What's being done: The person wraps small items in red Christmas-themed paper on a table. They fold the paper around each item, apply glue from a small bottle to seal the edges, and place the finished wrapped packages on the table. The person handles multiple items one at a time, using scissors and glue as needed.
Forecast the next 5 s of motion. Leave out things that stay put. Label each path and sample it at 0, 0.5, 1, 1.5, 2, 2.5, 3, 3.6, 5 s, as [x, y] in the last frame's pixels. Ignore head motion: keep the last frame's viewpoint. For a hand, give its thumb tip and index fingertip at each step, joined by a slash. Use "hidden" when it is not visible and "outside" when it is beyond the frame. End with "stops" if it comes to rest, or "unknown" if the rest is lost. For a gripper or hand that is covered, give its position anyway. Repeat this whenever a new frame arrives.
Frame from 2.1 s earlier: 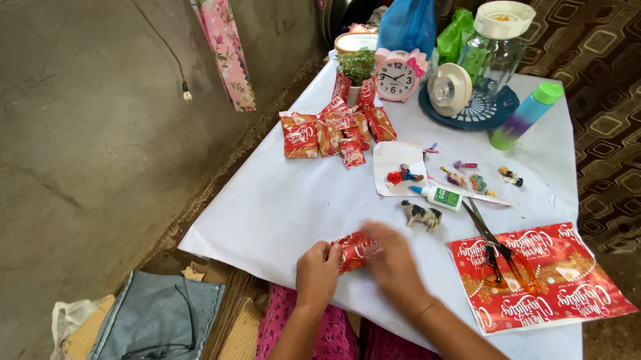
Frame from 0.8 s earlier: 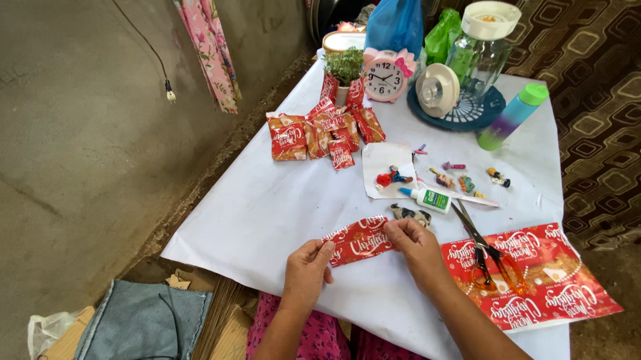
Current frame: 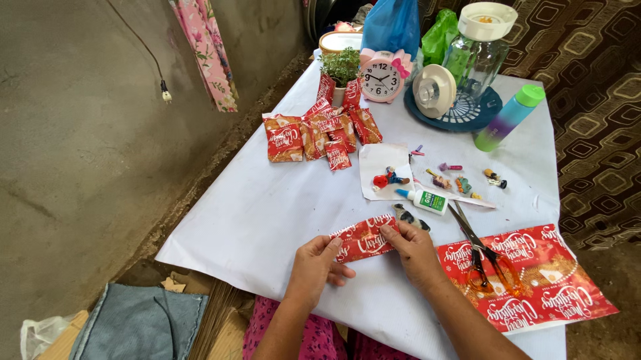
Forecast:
red Christmas paper packet: [364, 239] [353, 236] [352, 236] [353, 233] [348, 235] [338, 231] [350, 240] [367, 246] [357, 253]
left hand: [338, 239]/[345, 246] [336, 236]/[342, 242] [325, 230]/[339, 236] [335, 233]/[349, 234] [326, 237]/[339, 239] [318, 234]/[328, 234] [324, 232]/[338, 239] [321, 244]/[327, 237] [348, 265]/[348, 228]
right hand: [385, 228]/[378, 235] [376, 226]/[368, 230] [376, 227]/[367, 230] [355, 238]/[361, 232] [363, 232]/[358, 231] [372, 229]/[367, 231] [375, 233]/[365, 233] [395, 228]/[387, 228] [380, 259]/[384, 243]

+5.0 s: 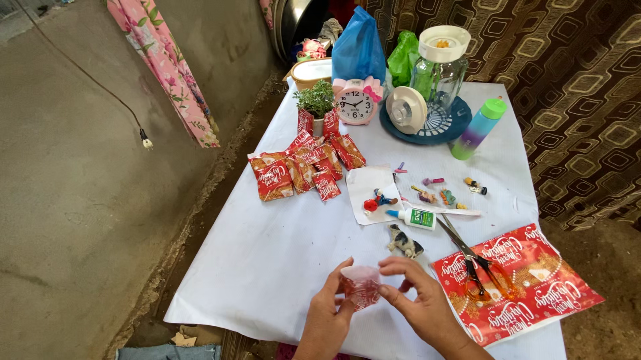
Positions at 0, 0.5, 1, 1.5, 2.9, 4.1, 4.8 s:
red Christmas paper packet: [361, 287] [352, 294] [355, 294] [359, 299] [381, 322] [389, 325] [392, 327]
white glue bottle with blue tip: [416, 217] [416, 217] [404, 216] [405, 223] [394, 267] [394, 272] [400, 272]
left hand: [353, 300]/[348, 263] [357, 294]/[344, 267] [359, 297]/[346, 265] [357, 296]/[348, 267] [378, 317]/[377, 283] [384, 320]/[382, 286] [384, 321]/[386, 290]
right hand: [383, 292]/[384, 274] [413, 221]/[414, 212] [416, 224]/[415, 209] [411, 239]/[410, 219] [402, 278]/[382, 249] [403, 280]/[388, 256] [409, 279]/[397, 253]

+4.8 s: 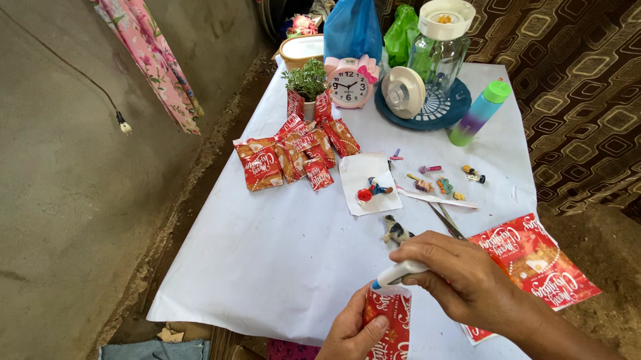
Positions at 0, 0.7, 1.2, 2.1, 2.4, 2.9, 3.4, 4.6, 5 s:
red Christmas paper packet: [389, 323] [367, 316] [367, 315] [370, 311] [369, 315] [374, 317] [375, 321] [378, 326] [391, 329]
white glue bottle with blue tip: [400, 272] [428, 235] [423, 241] stops
left hand: [381, 318]/[383, 284] [363, 306]/[353, 272] [362, 305]/[354, 271] [362, 307]/[349, 288] [357, 304]/[350, 288] [358, 305]/[355, 292] [361, 303]/[359, 295] [361, 305]/[360, 292] [379, 305]/[382, 306]
right hand: [409, 279]/[396, 251] [429, 232]/[430, 211] [384, 304]/[387, 292] [386, 307]/[388, 295] [384, 312]/[388, 305] [389, 309]/[390, 302] [390, 310]/[388, 302] [388, 299]/[383, 297] [395, 308]/[392, 305]

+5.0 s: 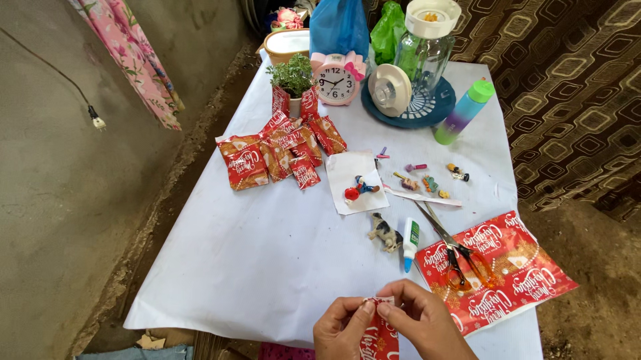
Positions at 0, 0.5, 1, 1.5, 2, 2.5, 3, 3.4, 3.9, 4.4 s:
red Christmas paper packet: [380, 329] [364, 309] [370, 314] [377, 318] [370, 318] [372, 318] [379, 321] [379, 317] [382, 319] [384, 322]
left hand: [368, 305]/[370, 306] [352, 279]/[359, 278] [364, 288]/[364, 278] [377, 301]/[350, 269] [373, 303]/[343, 263] [382, 311]/[364, 284] [382, 319]/[354, 292] [370, 311]/[357, 289] [371, 314]/[356, 302] [370, 312]/[361, 305]
right hand: [383, 308]/[381, 305] [388, 272]/[381, 264] [402, 230]/[427, 209] [394, 248]/[396, 248] [368, 285]/[372, 284] [377, 294]/[378, 295] [381, 309]/[384, 313] [387, 310]/[380, 290] [393, 311]/[393, 296] [396, 309]/[396, 302]

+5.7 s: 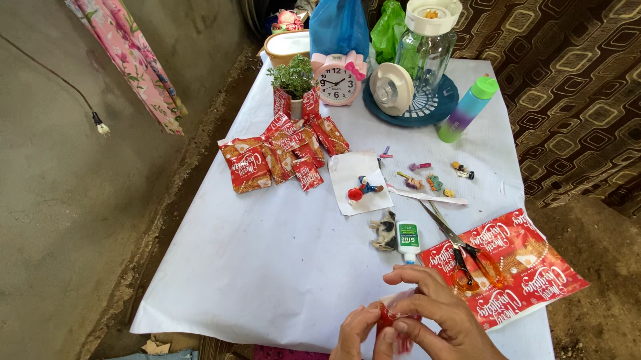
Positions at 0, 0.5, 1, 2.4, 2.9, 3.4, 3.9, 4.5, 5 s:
red Christmas paper packet: [395, 325] [398, 339] [401, 339] [401, 329] [392, 330] [378, 308] stops
left hand: [384, 330]/[372, 315] [391, 335]/[380, 323] [390, 339]/[382, 326] [383, 321]/[375, 315] [371, 315]/[368, 309] [371, 291]/[386, 284] [369, 284]/[386, 282] [372, 291]/[387, 284] [368, 292]/[383, 292]
right hand: [400, 327]/[396, 318] [404, 322]/[390, 316] [401, 326]/[393, 318] [402, 337]/[395, 277] [402, 300]/[398, 301] [378, 272]/[371, 263] [396, 245]/[428, 221] [430, 239]/[426, 219] [416, 242]/[426, 214]

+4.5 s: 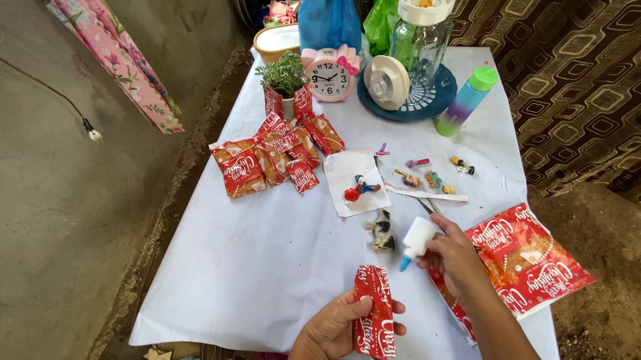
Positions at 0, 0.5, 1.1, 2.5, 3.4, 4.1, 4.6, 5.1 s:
red Christmas paper packet: [374, 311] [372, 312] [371, 313] [379, 315] [378, 319] [382, 321] stops
white glue bottle with blue tip: [418, 240] [412, 240] [403, 247] [390, 238] [372, 245] [355, 251] [354, 251] [360, 251]
left hand: [370, 296]/[386, 288] [366, 298]/[381, 296] [367, 299]/[382, 295] [382, 322]/[396, 296] [380, 326]/[394, 290] [384, 328]/[400, 298] [383, 327]/[398, 295] [386, 326]/[403, 298]
right hand: [430, 239]/[426, 217] [415, 246]/[425, 215] [402, 258]/[419, 228] [393, 247]/[401, 215] [376, 252]/[379, 219] [360, 256]/[354, 224] [360, 256]/[355, 225] [364, 255]/[361, 225]

